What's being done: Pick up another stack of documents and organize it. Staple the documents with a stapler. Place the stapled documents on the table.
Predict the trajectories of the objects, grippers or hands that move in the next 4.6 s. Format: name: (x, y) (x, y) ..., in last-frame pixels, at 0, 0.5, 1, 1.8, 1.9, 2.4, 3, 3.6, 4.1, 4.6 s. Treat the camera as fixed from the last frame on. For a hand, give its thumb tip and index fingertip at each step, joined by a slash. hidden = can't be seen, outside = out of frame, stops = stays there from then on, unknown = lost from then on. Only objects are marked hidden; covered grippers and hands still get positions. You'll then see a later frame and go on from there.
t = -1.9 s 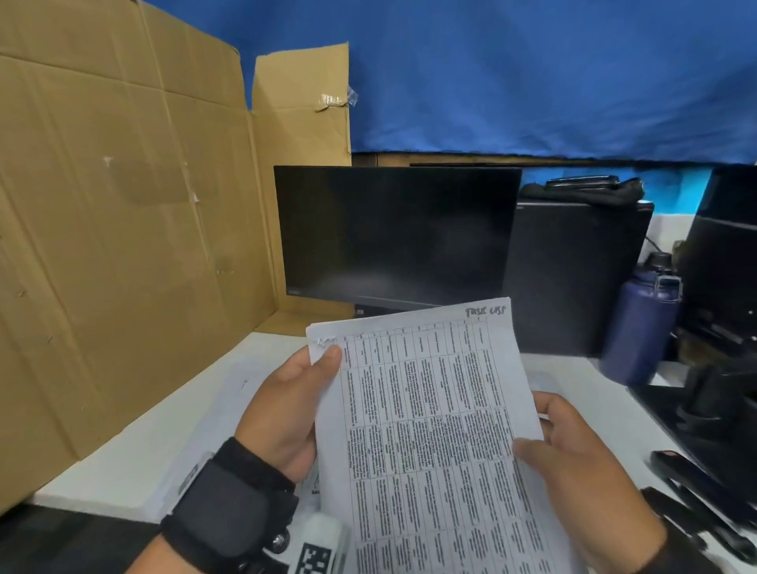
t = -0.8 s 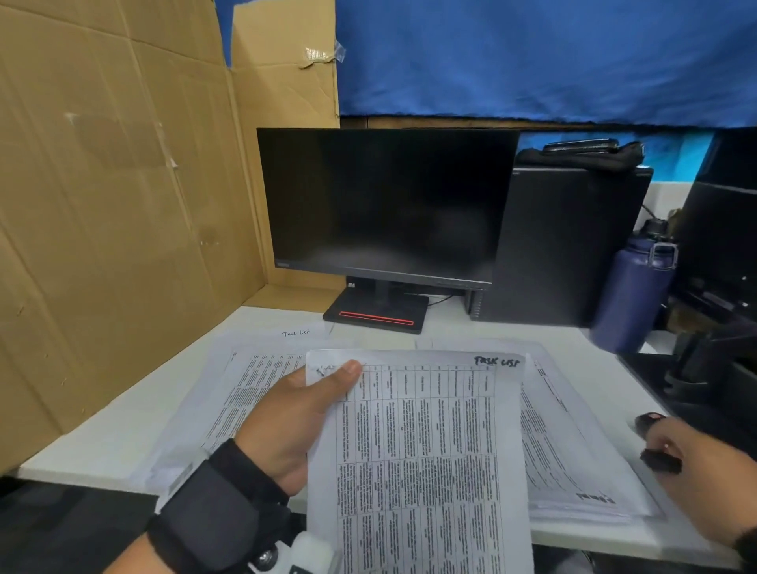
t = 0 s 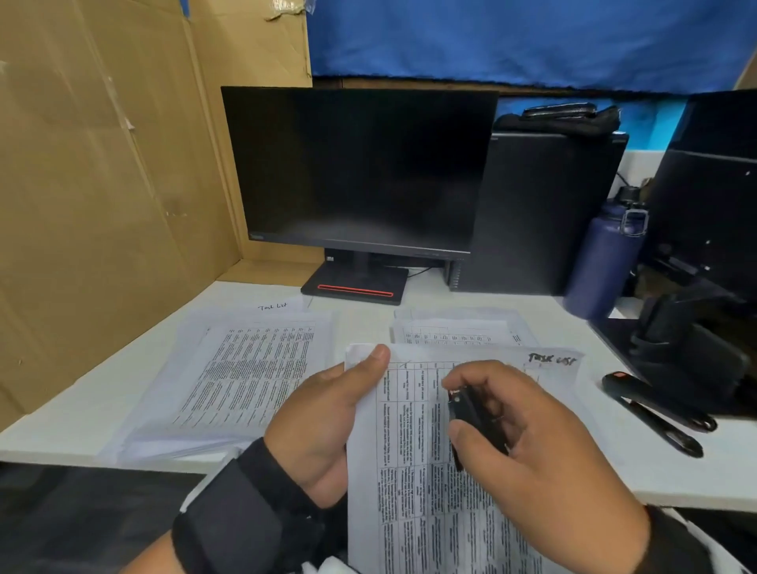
printed document packet marked Task List: (450, 491) (459, 503) (455, 510) (455, 510) (452, 513) (465, 508) (466, 511) (409, 467) (422, 471) (431, 514)
small black staple remover: (475, 420) (471, 418) (476, 428) (475, 424) (469, 421) (456, 410) (451, 419) (611, 383) (619, 409) (627, 433)
left hand: (386, 355)/(413, 369) (422, 370)/(434, 380) (439, 380)/(442, 390) (447, 388)/(448, 391) (445, 388)/(446, 390) (439, 383)/(437, 383) (425, 393)/(423, 389) (342, 353)/(355, 363) (367, 363)/(382, 372) (440, 410)/(444, 419)
right hand: (447, 430)/(443, 387) (438, 432)/(464, 403) (452, 430)/(461, 415) (456, 419)/(462, 413) (461, 416)/(461, 417) (434, 426)/(460, 398) (451, 408)/(449, 396) (598, 385)/(616, 388) (577, 368)/(591, 370) (446, 428)/(453, 434)

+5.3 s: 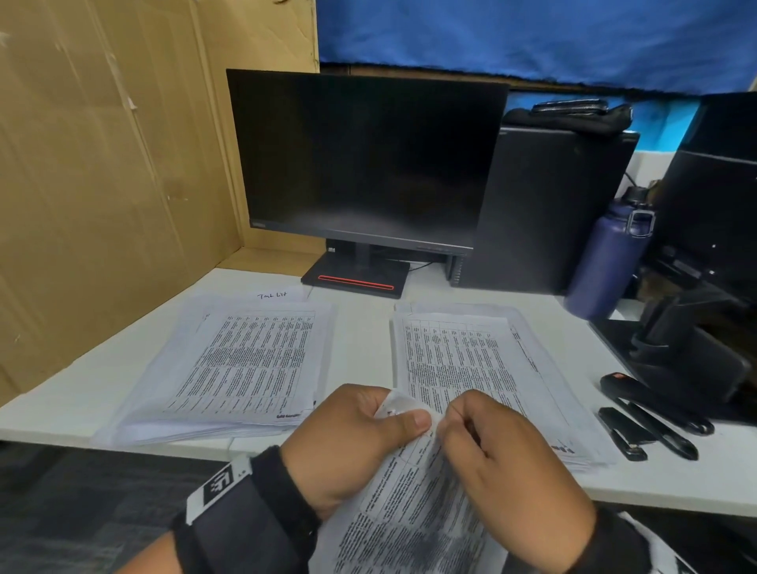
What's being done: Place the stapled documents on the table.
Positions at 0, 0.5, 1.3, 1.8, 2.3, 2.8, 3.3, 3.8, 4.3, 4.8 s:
printed document packet marked Task List: (420, 527) (416, 532) (409, 536) (376, 451) (314, 350) (348, 377) (413, 422) (458, 334) (447, 315) (442, 304)
left hand: (430, 415)/(432, 431) (419, 410)/(423, 430) (440, 423)/(435, 441) (346, 330)/(352, 344) (228, 240)/(239, 238) (269, 265)/(284, 263) (329, 306)/(346, 312) (350, 295)/(374, 278) (375, 351)/(385, 331) (368, 340)/(382, 338)
right hand: (441, 415)/(452, 442) (444, 431)/(444, 434) (451, 445)/(458, 455) (464, 434)/(472, 444) (404, 548)/(392, 561) outside/(391, 569) (479, 383)/(465, 367) (546, 307)/(538, 275) (493, 343)/(498, 318) (494, 340)/(517, 299)

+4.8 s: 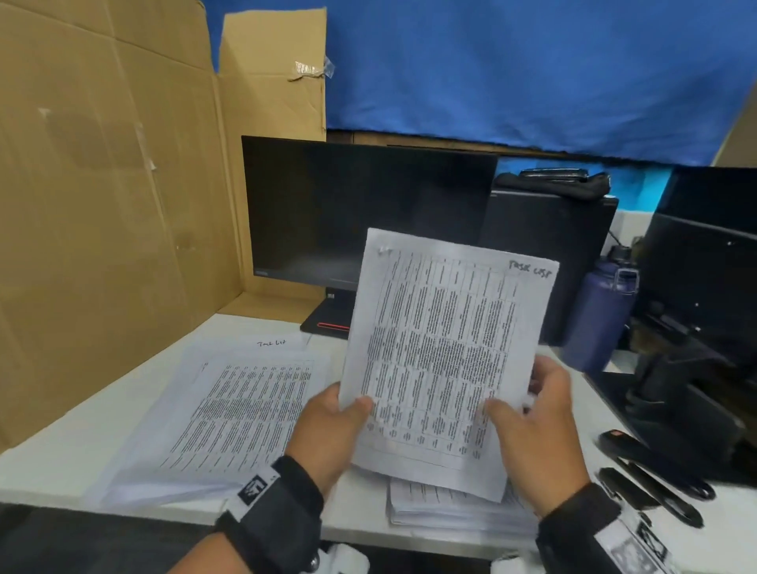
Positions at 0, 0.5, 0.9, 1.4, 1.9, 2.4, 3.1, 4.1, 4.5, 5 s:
printed document packet marked Task List: (440, 361) (424, 442) (427, 333) (427, 406) (424, 380) (425, 384) (423, 393) (407, 433) (416, 438) (415, 510)
black stapler with orange tab: (655, 472) (655, 472) (655, 472) (655, 472) (655, 472) (655, 472) (655, 472) (655, 472) (655, 472) (646, 458)
left hand: (367, 396)/(382, 394) (370, 377)/(378, 391) (349, 364)/(335, 318) (362, 389)/(367, 370) (363, 391)/(366, 368) (354, 383)/(357, 374) (343, 382)/(355, 369) (311, 339)/(331, 338) (320, 329)/(337, 333) (371, 374)/(351, 413)
right hand: (492, 399)/(512, 358) (427, 352)/(423, 361) (499, 327)/(495, 312) (488, 404)/(487, 399) (481, 416)/(477, 395) (492, 409)/(478, 400) (495, 395)/(483, 379) (487, 414)/(470, 415) (494, 412)/(471, 422) (669, 475)/(681, 477)

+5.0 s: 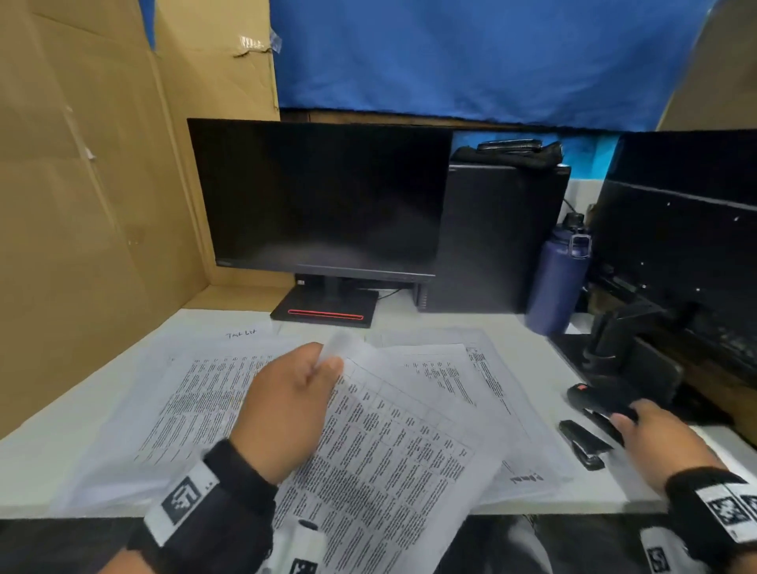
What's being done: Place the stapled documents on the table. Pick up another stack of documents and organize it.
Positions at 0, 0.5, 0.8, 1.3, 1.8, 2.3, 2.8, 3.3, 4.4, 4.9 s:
printed document packet marked Task List: (373, 473) (418, 511) (426, 520) (419, 537) (425, 505) (426, 391) (458, 402) (411, 390) stops
printed document packet with table: (201, 402) (201, 402) (201, 402) (201, 402) (201, 402) (201, 402) (201, 402) (235, 390) (337, 422) (321, 456)
black stapler with orange tab: (601, 408) (544, 371) (496, 389) (486, 393) (484, 373) (624, 415) (609, 412) hidden (594, 434) (594, 434)
left hand: (334, 352)/(316, 392) (398, 410)/(378, 442) (413, 431)/(397, 454) (426, 431)/(409, 464) (431, 433)/(415, 460) (320, 322)/(324, 330) (372, 332)/(369, 350) (205, 398)/(160, 407) (296, 374)/(317, 364) (300, 374)/(316, 364)
right hand: (620, 421)/(631, 422) (545, 325)/(522, 330) (520, 348)/(473, 350) (472, 371)/(460, 386) (456, 357)/(454, 380) (601, 409)/(611, 419) (596, 408)/(616, 432) (503, 379)/(514, 367) (445, 416)/(436, 393) (426, 440)/(416, 419)

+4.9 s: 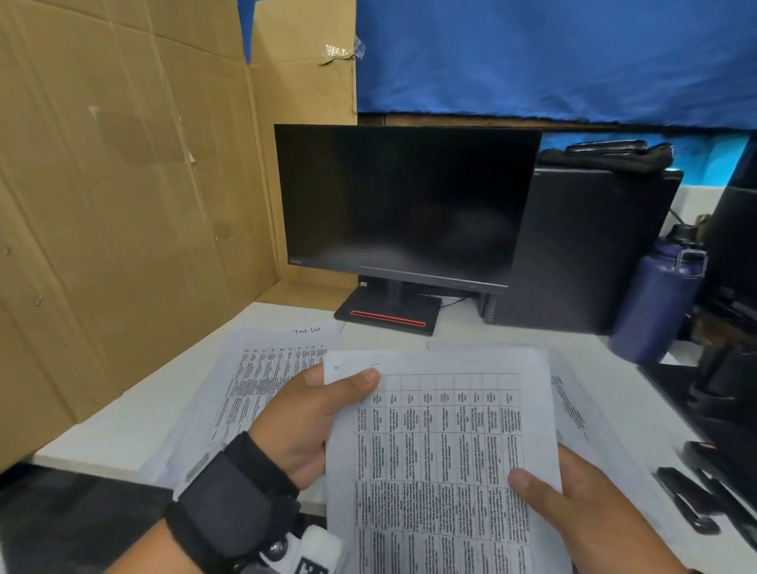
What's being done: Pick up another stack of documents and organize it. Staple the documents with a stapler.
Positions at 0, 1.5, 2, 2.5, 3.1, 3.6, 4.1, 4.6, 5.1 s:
printed document packet with table: (440, 491) outside outside outside outside outside outside outside outside
small black staple remover: (688, 498) (488, 485) (485, 487) (487, 502) (492, 489) (493, 488) (486, 486) (477, 489) (519, 462)
left hand: (372, 379)/(386, 370) (425, 421)/(442, 440) (437, 427)/(464, 448) (465, 433)/(467, 461) (456, 438)/(466, 439) (461, 446)/(466, 450) (463, 451)/(463, 462) (443, 446)/(454, 452) (413, 442)/(424, 450)
right hand: (502, 467)/(491, 442) (451, 490)/(470, 460) (449, 488)/(478, 474) (463, 492)/(478, 477) (461, 480)/(479, 452) (467, 482)/(475, 455) (459, 475)/(477, 462) (476, 457)/(467, 450) (488, 458)/(492, 435)

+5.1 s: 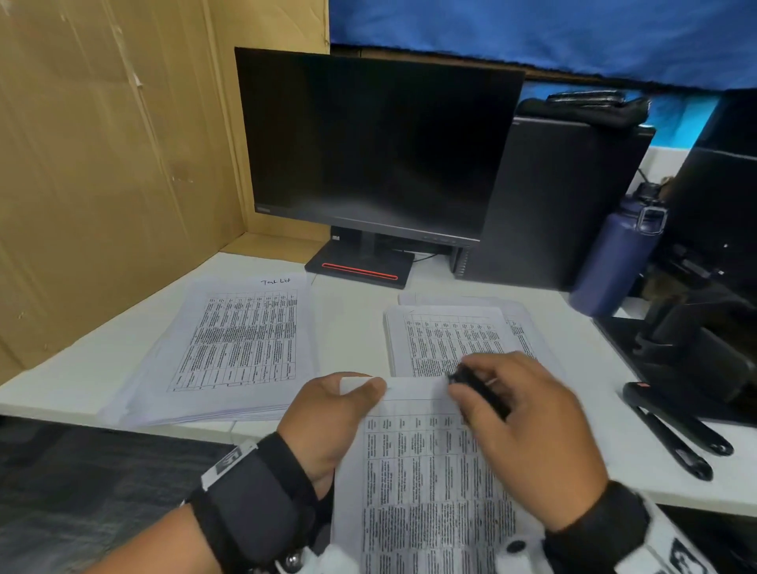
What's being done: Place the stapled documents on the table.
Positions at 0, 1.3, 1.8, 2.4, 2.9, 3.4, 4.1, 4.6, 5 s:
printed document packet with table: (432, 503) (427, 510) (419, 510) (435, 519) (440, 524) (435, 525) (429, 516) (431, 516) (427, 511)
small black staple remover: (479, 389) (544, 398) stops
left hand: (380, 382)/(391, 390) (435, 414)/(439, 417) (434, 407)/(441, 414) (431, 414)/(440, 418) (434, 416)/(440, 413) (431, 418)/(440, 416) (425, 401)/(424, 397) (434, 410)/(428, 402) (432, 414)/(431, 409)
right hand: (450, 392)/(456, 372) (440, 426)/(439, 435) (448, 430)/(455, 436) (443, 434)/(449, 437) (447, 426)/(451, 430) (443, 431)/(457, 442) (436, 427)/(435, 426) (437, 424)/(430, 420) (441, 423)/(444, 432)

